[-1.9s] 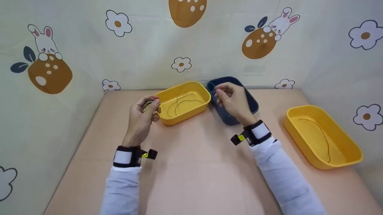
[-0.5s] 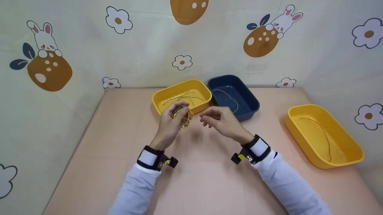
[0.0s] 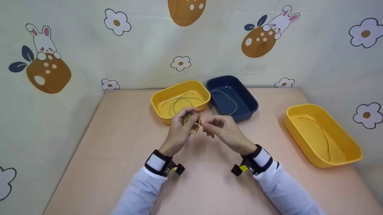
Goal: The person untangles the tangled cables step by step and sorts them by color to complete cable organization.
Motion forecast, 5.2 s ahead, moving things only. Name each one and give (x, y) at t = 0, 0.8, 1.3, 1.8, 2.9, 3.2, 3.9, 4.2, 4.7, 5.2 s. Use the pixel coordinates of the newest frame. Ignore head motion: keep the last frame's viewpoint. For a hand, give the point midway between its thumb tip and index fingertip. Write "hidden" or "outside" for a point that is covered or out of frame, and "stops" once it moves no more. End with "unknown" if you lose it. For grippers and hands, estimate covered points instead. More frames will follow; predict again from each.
tangled bundle of colored cables: (193, 124) (186, 121) (184, 123) (181, 122) (170, 115) (170, 115) (173, 115) (176, 117) (186, 121) (196, 126)
thin yellow cable: (200, 124) (202, 115) (213, 114) (217, 111) (242, 88) (238, 81) (231, 91) (226, 101) stops
left hand: (195, 115) (190, 113) (191, 118) (189, 118) (176, 111) (177, 110) (178, 109) (181, 110) (192, 115) (202, 122)
right hand: (202, 128) (213, 123) (228, 114) (236, 107) (264, 92) (264, 88) (237, 96) (235, 103) (224, 105) (203, 123)

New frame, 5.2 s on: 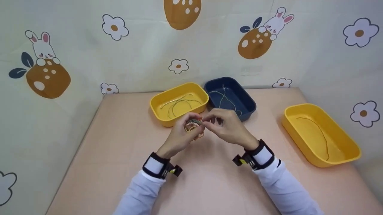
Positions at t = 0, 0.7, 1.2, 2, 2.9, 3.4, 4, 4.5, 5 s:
tangled bundle of colored cables: (194, 127) (191, 128) (189, 128) (181, 125) (174, 120) (177, 126) (175, 120) (172, 118) (165, 115)
thin green cable: (199, 122) (204, 119) (206, 119) (205, 112) (209, 104) (212, 108) (211, 105) (210, 106) (207, 112)
left hand: (200, 124) (197, 123) (195, 125) (188, 121) (180, 117) (184, 123) (179, 118) (175, 116) (168, 111)
right hand: (201, 124) (208, 120) (214, 114) (222, 105) (240, 94) (245, 93) (247, 92) (244, 93) (237, 105)

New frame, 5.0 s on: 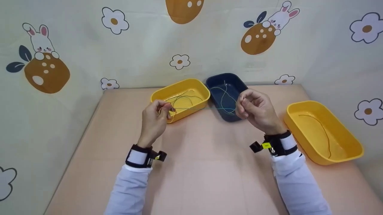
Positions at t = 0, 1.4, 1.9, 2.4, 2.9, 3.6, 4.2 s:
tangled bundle of colored cables: (166, 112) (170, 114) (166, 113) (155, 107) (151, 106) stops
thin green cable: (208, 108) (214, 101) (231, 86) (234, 88) (206, 80) (172, 103) (188, 94)
left hand: (169, 108) (174, 109) (172, 109) (160, 103) (154, 99) stops
right hand: (239, 102) (257, 85) (264, 84) (264, 81) (226, 75) (171, 102) (167, 105)

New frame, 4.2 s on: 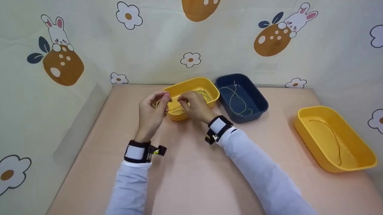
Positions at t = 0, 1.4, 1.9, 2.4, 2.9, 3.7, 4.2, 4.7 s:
tangled bundle of colored cables: (161, 105) (184, 113) (183, 113) (185, 115) (188, 118) (184, 115) (186, 115) (194, 124)
thin red cable: (174, 109) (206, 118) (218, 105) (225, 103) (233, 104) (342, 101) (328, 126) (330, 128)
left hand: (167, 97) (193, 109) (192, 110) (193, 114) (195, 118) (193, 114) (195, 114) (203, 116)
right hand: (176, 103) (215, 117) (235, 104) (252, 96) (270, 91) (360, 67) (318, 106) (318, 116)

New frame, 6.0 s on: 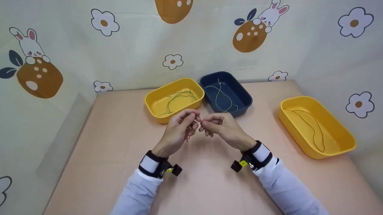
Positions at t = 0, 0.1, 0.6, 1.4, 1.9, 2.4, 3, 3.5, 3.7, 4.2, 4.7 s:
tangled bundle of colored cables: (190, 127) (187, 126) (183, 121) (184, 126) (181, 126) (176, 121) (174, 120) (169, 114) (170, 113) (175, 116) (185, 125)
thin yellow cable: (199, 122) (199, 120) (207, 115) (216, 108) (217, 103) (214, 100) (205, 95) (206, 93) (203, 103) (202, 107) (207, 121)
left hand: (194, 116) (192, 115) (190, 118) (193, 124) (189, 123) (186, 118) (185, 119) (180, 113) (180, 112) (186, 116) (195, 128)
right hand: (200, 126) (202, 124) (220, 108) (238, 94) (250, 90) (250, 89) (231, 101) (235, 99) (226, 107) (214, 110) (212, 115)

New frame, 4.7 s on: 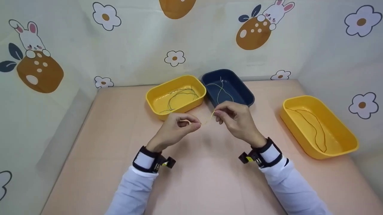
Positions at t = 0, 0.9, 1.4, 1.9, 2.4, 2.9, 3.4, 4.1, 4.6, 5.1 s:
tangled bundle of colored cables: (186, 123) (184, 117) (177, 115) (166, 108) (162, 107) hidden hidden hidden hidden hidden
thin yellow cable: (208, 120) (201, 116) (205, 111) (200, 109) (209, 96) (229, 71) (219, 88) (221, 98) stops
thin red cable: hidden hidden hidden hidden hidden (165, 120) (175, 122) (187, 127) (199, 119) (205, 114)
left hand: (197, 126) (193, 117) (187, 114) (174, 108) (172, 106) (167, 100) (175, 102) (183, 106) (195, 114) (189, 119)
right hand: (214, 114) (206, 128) (220, 116) (223, 116) (232, 104) (243, 83) (229, 92) (187, 127) (201, 116) (207, 118)

